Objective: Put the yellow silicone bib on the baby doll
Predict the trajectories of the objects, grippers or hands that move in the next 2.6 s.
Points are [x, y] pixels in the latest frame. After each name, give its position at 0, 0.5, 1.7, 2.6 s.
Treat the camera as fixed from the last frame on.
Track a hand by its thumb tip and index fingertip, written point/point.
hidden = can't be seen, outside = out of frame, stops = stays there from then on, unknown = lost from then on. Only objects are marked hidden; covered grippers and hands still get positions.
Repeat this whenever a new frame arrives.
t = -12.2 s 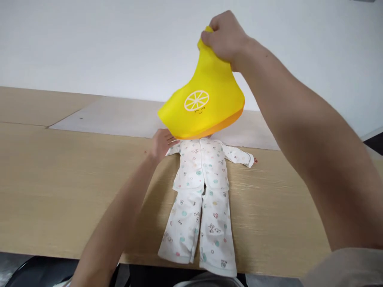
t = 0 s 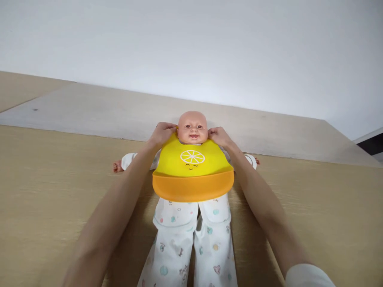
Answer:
left hand: [179, 131]/[181, 132] [179, 133]/[182, 127] [181, 130]/[182, 123] [169, 136]/[171, 139]
right hand: [209, 136]/[207, 139] [207, 140]/[204, 142] [209, 134]/[203, 128] [223, 155]/[219, 152]

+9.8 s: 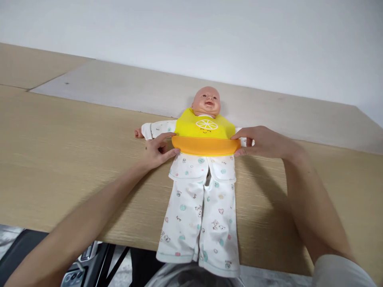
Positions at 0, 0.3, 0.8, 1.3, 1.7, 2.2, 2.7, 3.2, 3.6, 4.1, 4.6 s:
right hand: [234, 152]/[232, 142] [231, 155]/[233, 147] [231, 152]/[235, 148] [231, 156]/[237, 147] [230, 158]/[233, 148] [227, 155]/[234, 149] [228, 158]/[232, 147] [255, 152]/[255, 154] [249, 156]/[249, 157] stops

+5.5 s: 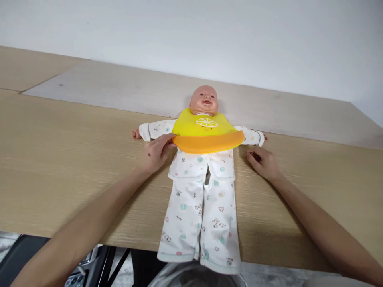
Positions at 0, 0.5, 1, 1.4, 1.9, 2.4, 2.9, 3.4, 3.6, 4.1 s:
left hand: [173, 143]/[176, 136] [177, 148]/[178, 136] [185, 152]/[180, 138] [185, 151]/[180, 138] [184, 150]/[178, 138] [179, 146]/[176, 138] [173, 145]/[176, 137] [173, 146]/[176, 137] [172, 147]/[176, 135] [164, 127]/[160, 114]
right hand: [247, 154]/[246, 156] [248, 154]/[246, 156] [247, 154]/[246, 156] [247, 154]/[246, 156] [247, 154]/[246, 157] [247, 154]/[246, 157] [247, 154]/[246, 157] [247, 154]/[246, 157] [246, 155]/[246, 157] [252, 141]/[250, 145]

